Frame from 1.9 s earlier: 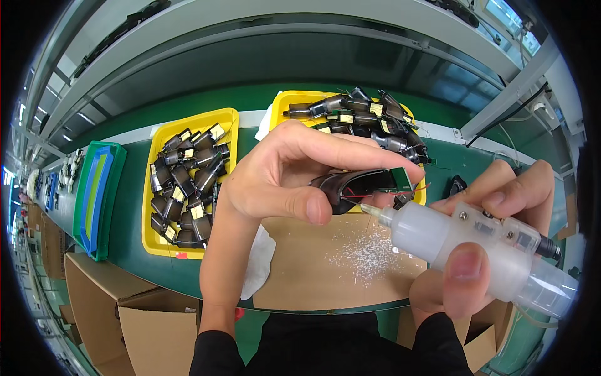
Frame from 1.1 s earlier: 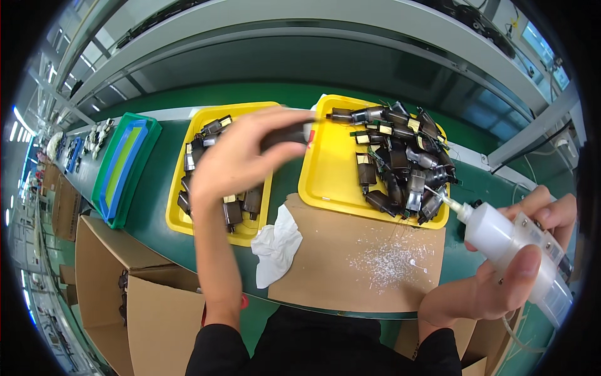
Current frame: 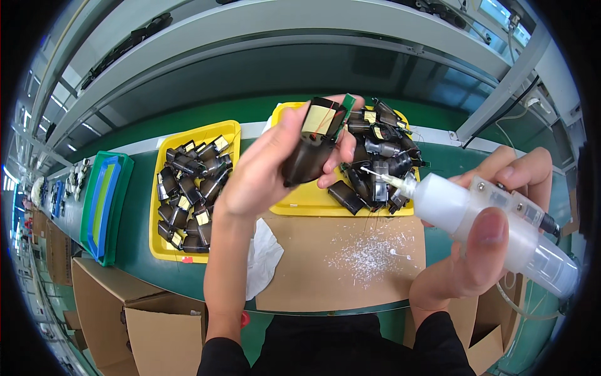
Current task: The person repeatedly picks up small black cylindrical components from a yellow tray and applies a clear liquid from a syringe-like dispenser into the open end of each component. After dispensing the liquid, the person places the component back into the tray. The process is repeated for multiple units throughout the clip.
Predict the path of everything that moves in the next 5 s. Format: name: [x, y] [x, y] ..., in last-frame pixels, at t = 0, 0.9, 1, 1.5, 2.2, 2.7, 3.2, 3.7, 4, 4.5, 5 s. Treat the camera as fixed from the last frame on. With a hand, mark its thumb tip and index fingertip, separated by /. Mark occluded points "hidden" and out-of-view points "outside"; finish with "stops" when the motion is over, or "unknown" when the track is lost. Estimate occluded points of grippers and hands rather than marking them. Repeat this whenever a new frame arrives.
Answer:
white syringe glue dispenser: [488, 226] [464, 232] [462, 234] [458, 237] [455, 240] [457, 240] [457, 241] [455, 242] [455, 240] [484, 239] [502, 218]
black component with circuit board: [313, 143] [342, 179] [340, 180] [333, 189] [329, 194] [320, 193] [316, 195] [304, 195] [298, 191] [242, 160] [180, 160]
left hand: [297, 108]/[350, 103] [298, 185]/[369, 158] [299, 187]/[368, 160] [294, 202]/[369, 175] [315, 207]/[361, 177] [297, 220]/[367, 169] [317, 205]/[366, 182] [314, 206]/[362, 181] [313, 204]/[362, 183] [265, 167]/[272, 140] [301, 128]/[305, 109]
right hand: [489, 219]/[499, 172] [441, 216]/[479, 175] [442, 216]/[478, 175] [440, 223]/[473, 177] [434, 236]/[475, 181] [439, 238]/[474, 183] [439, 233]/[479, 180] [437, 229]/[476, 178] [443, 223]/[479, 178] [507, 237]/[510, 180] [521, 209]/[516, 157]

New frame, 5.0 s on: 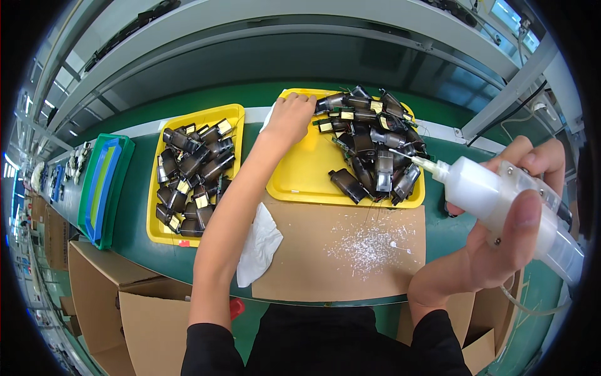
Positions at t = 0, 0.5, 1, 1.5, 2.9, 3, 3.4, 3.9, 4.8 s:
white syringe glue dispenser: [509, 209] [504, 213] [466, 229] [455, 233] [439, 248] stops
black component with circuit board: [296, 102] [310, 104] [331, 139] [314, 140] [309, 150] [311, 149] [306, 153] [306, 159] [308, 163]
left hand: [307, 115]/[312, 97] [310, 120]/[334, 95] [310, 182]/[372, 141] [305, 197]/[372, 142] [295, 205]/[362, 153] [295, 204]/[365, 151] [293, 205]/[363, 153] [295, 209]/[364, 157] [291, 221]/[362, 160]
right hand: [529, 198]/[522, 151] [529, 205]/[522, 165] [439, 230]/[490, 177] [422, 226]/[480, 179] [400, 240]/[482, 197] [400, 240]/[482, 197] [398, 240]/[485, 197] [401, 243]/[484, 197] [405, 243]/[485, 197]

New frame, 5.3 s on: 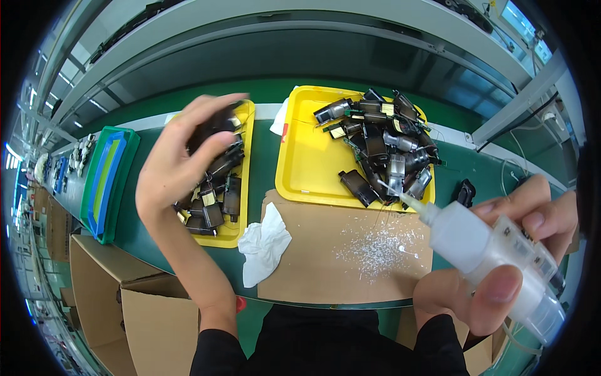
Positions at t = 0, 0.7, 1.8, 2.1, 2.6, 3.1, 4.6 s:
white syringe glue dispenser: [493, 263] [510, 242] [502, 199] [492, 203] [493, 197] [494, 192] [500, 162]
black component with circuit board: [212, 128] [233, 133] stops
black component with circuit board: [332, 111] [322, 101] [385, 131] [384, 127] [363, 143] [365, 142] [310, 99]
left hand: [235, 140]/[241, 101] [320, 112]/[321, 90] [387, 153]/[379, 112] [389, 144]/[379, 106] [368, 159]/[366, 119] [369, 168]/[366, 122] [287, 92]/[323, 69]
right hand: [497, 262]/[534, 213] [509, 239]/[530, 189] [417, 140]/[426, 140] [411, 144]/[416, 132] [405, 157]/[418, 162] [401, 156]/[418, 152] [457, 123]/[457, 107]

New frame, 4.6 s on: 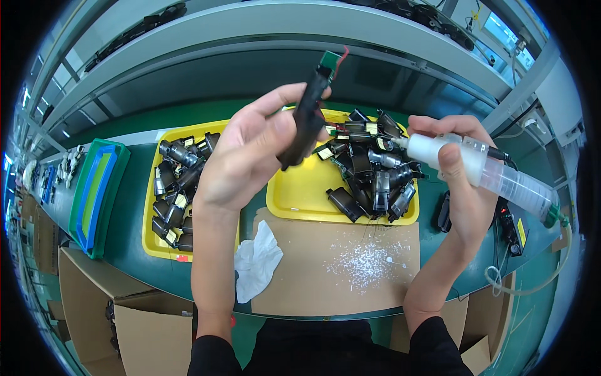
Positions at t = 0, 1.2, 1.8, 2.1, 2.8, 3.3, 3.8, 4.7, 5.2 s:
white syringe glue dispenser: [479, 171] [478, 279] [462, 269] [462, 271] [460, 274] [456, 272] [450, 269] [457, 272] [479, 264]
black component with circuit board: [306, 120] [357, 188] [372, 195] [367, 198] [362, 202] [355, 201] [338, 202] [342, 204] [207, 140]
left hand: [290, 116]/[317, 92] [334, 173]/[392, 172] [334, 231]/[397, 185] [342, 243]/[396, 196] [334, 254]/[392, 202] [351, 229]/[390, 201] [336, 238]/[392, 197] [338, 240]/[393, 196] [229, 152]/[240, 118]
right hand: [439, 140]/[439, 125] [494, 279]/[504, 232] [450, 282]/[490, 223] [451, 277]/[486, 222] [440, 283]/[481, 232] [449, 274]/[481, 229] [450, 254]/[480, 227] [459, 261]/[479, 226] [487, 240]/[495, 221]

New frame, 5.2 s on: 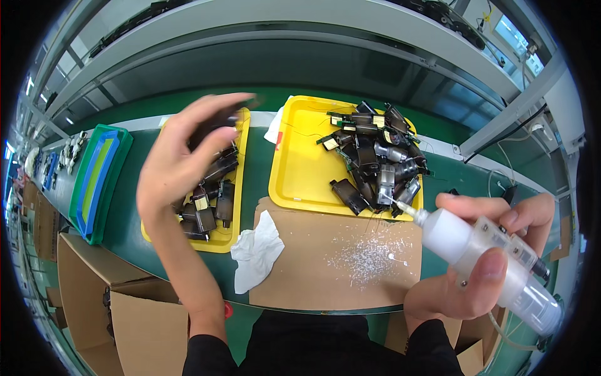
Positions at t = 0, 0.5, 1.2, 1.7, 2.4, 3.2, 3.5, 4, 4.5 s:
white syringe glue dispenser: [488, 263] [504, 240] [512, 238] [498, 254] [477, 255] [470, 279] [466, 282] [465, 278] [469, 274]
black component with circuit board: [214, 122] [155, 143] stops
black component with circuit board: [336, 140] [337, 141] [299, 85] [359, 127] [372, 191] [363, 206] stops
left hand: [235, 136]/[248, 103] [336, 136]/[331, 116] [314, 101]/[306, 81] [368, 136]/[379, 103] [347, 207]/[396, 172] [343, 249]/[393, 195] stops
right hand: [499, 238]/[504, 220] [505, 208]/[509, 190] [517, 202]/[518, 186] [520, 234]/[517, 215] [468, 250]/[491, 195] [463, 250]/[475, 217] [466, 260]/[467, 216] [444, 280]/[486, 239] [452, 286]/[494, 236]

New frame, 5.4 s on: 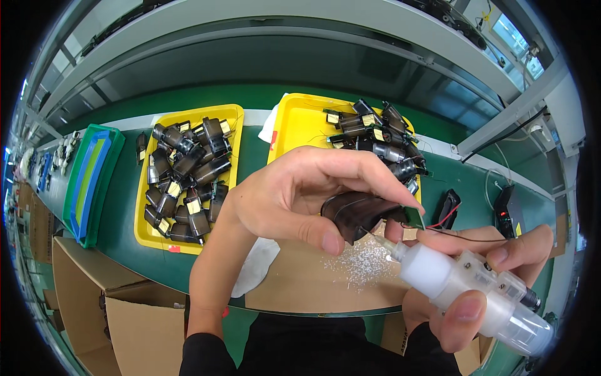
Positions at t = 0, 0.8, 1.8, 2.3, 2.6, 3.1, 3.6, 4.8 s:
white syringe glue dispenser: [472, 294] [474, 288] [502, 251] [497, 242] [460, 256] [464, 252] [528, 205] [524, 231]
crumpled white tissue: [255, 264] [255, 264] [255, 264] [262, 254] [267, 268] [305, 242] [276, 232] [276, 232]
black component with circuit board: [142, 146] [142, 146] [148, 136] [168, 137] stops
black component with circuit board: [359, 213] [368, 196] [224, 132] stops
left hand: [336, 273]/[398, 200] [336, 237]/[395, 174] [146, 144]/[135, 135] [264, 255]/[253, 240] [262, 250]/[260, 230] [291, 225]/[288, 209] [334, 174]/[365, 159] [353, 96]/[377, 91]
right hand: [448, 296]/[490, 237] [487, 300]/[492, 243] [505, 216]/[509, 187] [477, 201]/[487, 170] [417, 240]/[435, 193] [414, 234]/[431, 191] [523, 162]/[510, 143] [546, 210]/[532, 188]

